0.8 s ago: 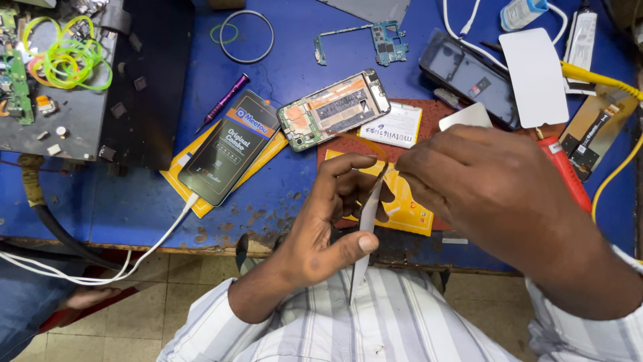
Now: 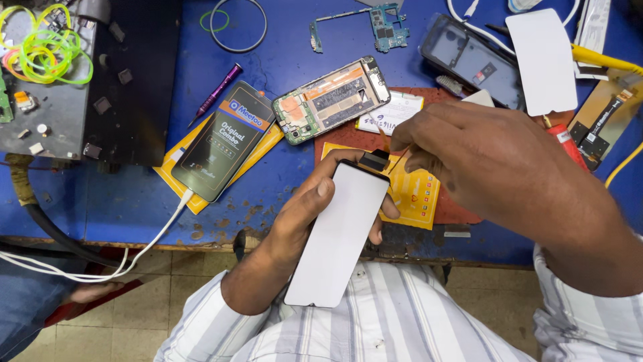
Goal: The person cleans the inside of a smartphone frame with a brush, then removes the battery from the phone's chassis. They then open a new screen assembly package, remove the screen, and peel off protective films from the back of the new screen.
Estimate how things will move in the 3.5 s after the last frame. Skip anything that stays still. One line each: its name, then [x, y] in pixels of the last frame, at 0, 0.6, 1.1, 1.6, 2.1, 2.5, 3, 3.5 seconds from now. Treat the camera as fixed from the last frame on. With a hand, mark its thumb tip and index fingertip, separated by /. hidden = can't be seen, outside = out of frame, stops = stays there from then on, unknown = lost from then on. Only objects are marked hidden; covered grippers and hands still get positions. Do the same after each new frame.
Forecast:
white-backed phone screen with orange flex cable: [338, 233] [347, 229] [341, 198] [338, 196] [359, 180] [345, 178] stops
clear protective film: hidden hidden hidden hidden [456, 234] [399, 260] [382, 262] [381, 271]
silver reflective backlight panel: [480, 103] [480, 103] [480, 103] [480, 103] [480, 103] [480, 103] [480, 103] [520, 109]
left hand: [325, 181]/[372, 162] [339, 205]/[373, 165] [343, 160]/[378, 148] [361, 146]/[379, 139] [379, 195]/[413, 154] [378, 215]/[397, 203] [368, 228]/[382, 216] [379, 234]/[384, 214]
right hand: [421, 160]/[406, 139] [415, 204]/[422, 200] [417, 212]/[441, 177] [421, 254]/[436, 192] [432, 252]/[444, 209] [476, 224]/[479, 214] [490, 224]/[499, 211] [511, 163]/[539, 122]

